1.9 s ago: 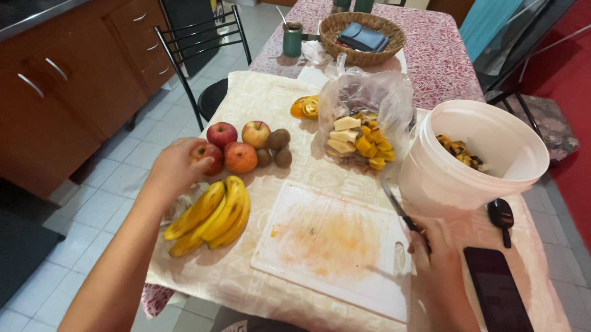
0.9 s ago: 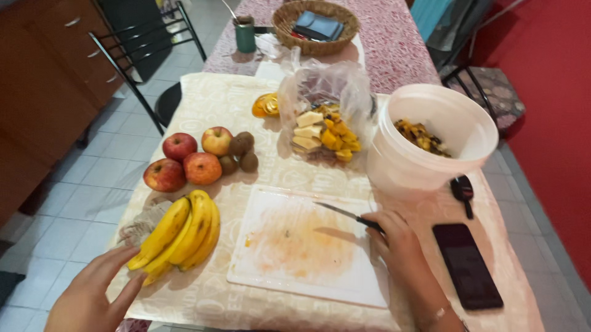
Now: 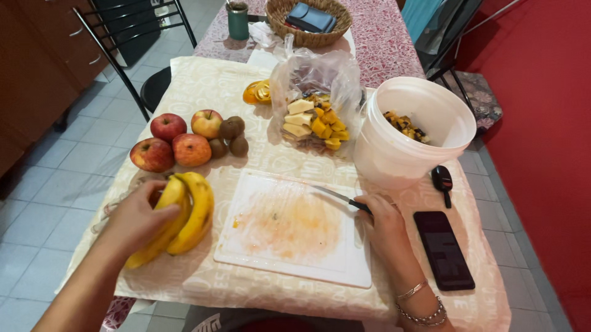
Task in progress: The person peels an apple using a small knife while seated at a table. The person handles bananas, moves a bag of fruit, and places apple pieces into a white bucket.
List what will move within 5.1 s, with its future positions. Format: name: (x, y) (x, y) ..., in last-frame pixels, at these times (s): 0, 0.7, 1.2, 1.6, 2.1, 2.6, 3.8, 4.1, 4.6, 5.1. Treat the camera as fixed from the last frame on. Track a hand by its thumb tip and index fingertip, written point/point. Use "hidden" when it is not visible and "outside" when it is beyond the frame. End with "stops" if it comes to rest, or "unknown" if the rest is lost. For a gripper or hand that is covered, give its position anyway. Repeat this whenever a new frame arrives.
bunch of yellow bananas: (179, 217) (180, 243) (163, 262) (170, 264) (168, 265) (162, 265) (135, 216) (237, 168) stops
small black-handled knife: (349, 201) (337, 205) (337, 205) (337, 205) (337, 205) (337, 205) (345, 206) (342, 204) (350, 196) (350, 185)
dark red apple: (168, 127) (168, 127) (168, 127) (168, 127) (168, 127) (168, 127) (168, 127) (169, 126) (163, 96) (270, 204)
left hand: (177, 210)/(170, 187) (206, 264)/(185, 237) (221, 272)/(190, 224) (226, 265)/(192, 224) (223, 265)/(195, 224) (224, 265)/(195, 225) (174, 198)/(141, 203) (170, 126)/(149, 117) (181, 102)/(157, 77) (277, 226)/(280, 186)
right hand: (359, 214)/(355, 199) (264, 247)/(262, 217) (200, 272)/(200, 236) (211, 269)/(209, 235) (215, 268)/(213, 235) (214, 268)/(213, 233) (356, 221)/(360, 217) (353, 217)/(357, 216) (358, 208)/(363, 208) (350, 194)/(353, 186)

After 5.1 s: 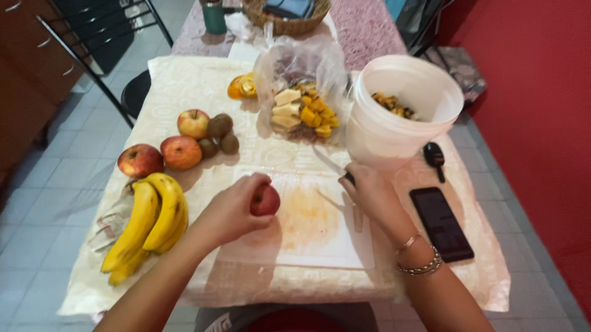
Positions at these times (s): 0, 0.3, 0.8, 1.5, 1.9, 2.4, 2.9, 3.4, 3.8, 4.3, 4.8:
left hand: (273, 221)/(271, 181) (278, 227)/(277, 182) (288, 122)/(305, 98) (289, 108)/(294, 80) (295, 90)/(297, 59) (286, 120)/(294, 88) (295, 72)/(309, 55) (315, 120)/(337, 127) (311, 122)/(314, 124) (318, 76)/(313, 65) (288, 145)/(293, 138)
right hand: (342, 181)/(345, 173) (335, 175)/(337, 169) (340, 178)/(341, 170) (339, 181)/(341, 178) (339, 183)/(340, 179) (335, 185)/(337, 183) (336, 185)/(338, 182) (337, 187)/(338, 183) (336, 188)/(336, 185) (333, 189)/(343, 190) (339, 184)/(340, 178)

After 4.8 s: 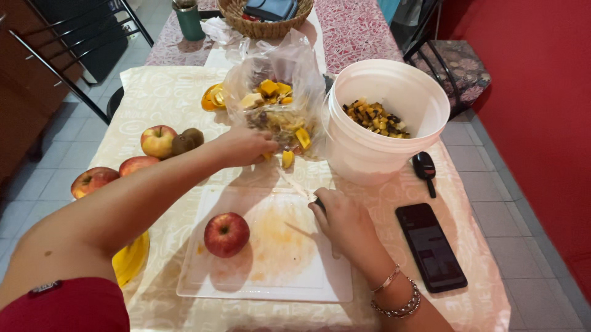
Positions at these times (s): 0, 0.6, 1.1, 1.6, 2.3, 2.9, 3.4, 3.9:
small black-handled knife: (307, 195) (326, 177) (323, 177) (330, 173) (331, 173) (337, 169) (333, 171) (332, 172)
left hand: (264, 160)/(270, 152) (285, 157)/(304, 154) (301, 151)/(301, 148) (304, 149)/(311, 149) (305, 155)/(303, 161) (308, 169)/(310, 153) (288, 107)/(295, 101) (269, 119)/(266, 121)
right hand: (313, 207)/(316, 199) (328, 192)/(332, 183) (325, 192)/(330, 183) (332, 188)/(337, 181) (332, 188)/(339, 180) (336, 183)/(342, 174) (333, 185)/(338, 178) (333, 186)/(339, 179)

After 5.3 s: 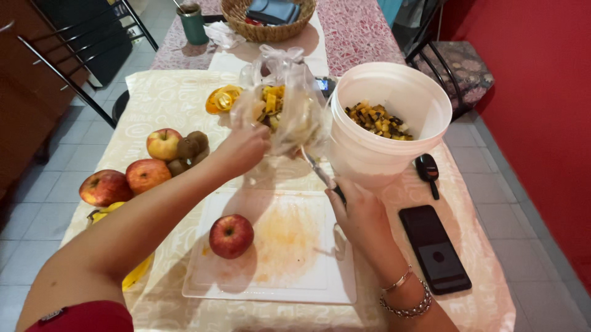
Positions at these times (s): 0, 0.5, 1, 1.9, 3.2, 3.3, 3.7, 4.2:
small black-handled knife: (325, 177) (322, 186) (314, 144) (275, 139) (253, 148) (249, 149) (267, 146) (292, 128)
dark red apple: (231, 236) (231, 236) (231, 236) (231, 236) (247, 144) (246, 142) (261, 121) (252, 117)
clear plastic bag of fruit scraps: (279, 109) (261, 160) (271, 169) (253, 169) (245, 178) stops
left hand: (264, 155)/(261, 151) (291, 205)/(304, 200) (242, 167)/(246, 152) (237, 177)/(233, 167) (254, 162)/(255, 124) (252, 161)/(257, 119) (257, 161)/(259, 87) (251, 156)/(247, 81)
right hand: (328, 192)/(333, 184) (317, 196)/(317, 185) (314, 160)/(326, 158) (274, 152)/(275, 142) (282, 155)/(267, 137) (283, 149)/(273, 139) (279, 139)/(283, 136) (283, 134)/(285, 126)

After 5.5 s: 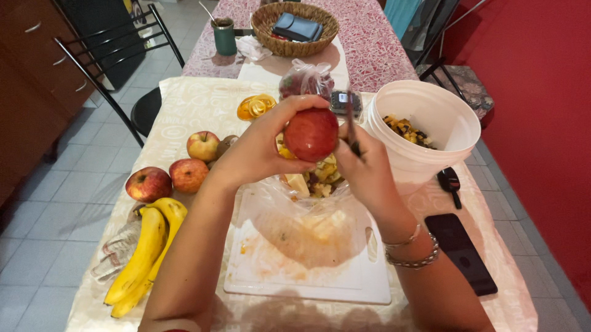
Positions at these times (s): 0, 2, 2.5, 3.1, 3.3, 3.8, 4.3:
small black-handled knife: (351, 129) (492, 215) (339, 84) (322, 109) (319, 109) stops
dark red apple: (311, 135) hidden (277, 95) (298, 124) (296, 124) (292, 122) (294, 117)
right hand: (336, 141)/(334, 147) (479, 214)/(477, 228) (355, 106)/(342, 121) (309, 133)/(329, 138) (307, 139)/(327, 143) (307, 131)/(319, 144) (301, 137)/(322, 142)

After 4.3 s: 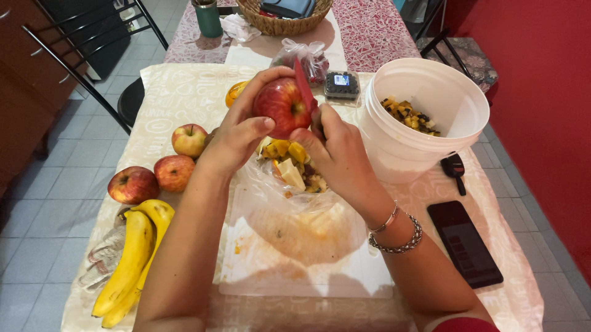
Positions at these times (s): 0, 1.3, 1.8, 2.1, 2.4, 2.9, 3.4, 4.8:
small black-handled knife: (307, 96) (316, 90) (308, 96) (308, 87) (318, 85) (311, 86) (306, 92) (306, 98)
dark red apple: (283, 108) (297, 95) (287, 109) (294, 101) (298, 96) (294, 96) (292, 102) (289, 105)
left hand: (275, 125)/(292, 71) (308, 126)/(282, 63) (285, 147)/(289, 72) (299, 138)/(291, 69) (306, 132)/(289, 66) (290, 117)/(275, 64) (300, 142)/(288, 72) (281, 119)/(286, 75)
right hand: (292, 130)/(316, 134) (316, 117)/(314, 141) (304, 124)/(312, 138) (317, 112)/(324, 138) (311, 112)/(319, 137) (315, 105)/(320, 135) (303, 116)/(320, 136) (305, 115)/(316, 138)

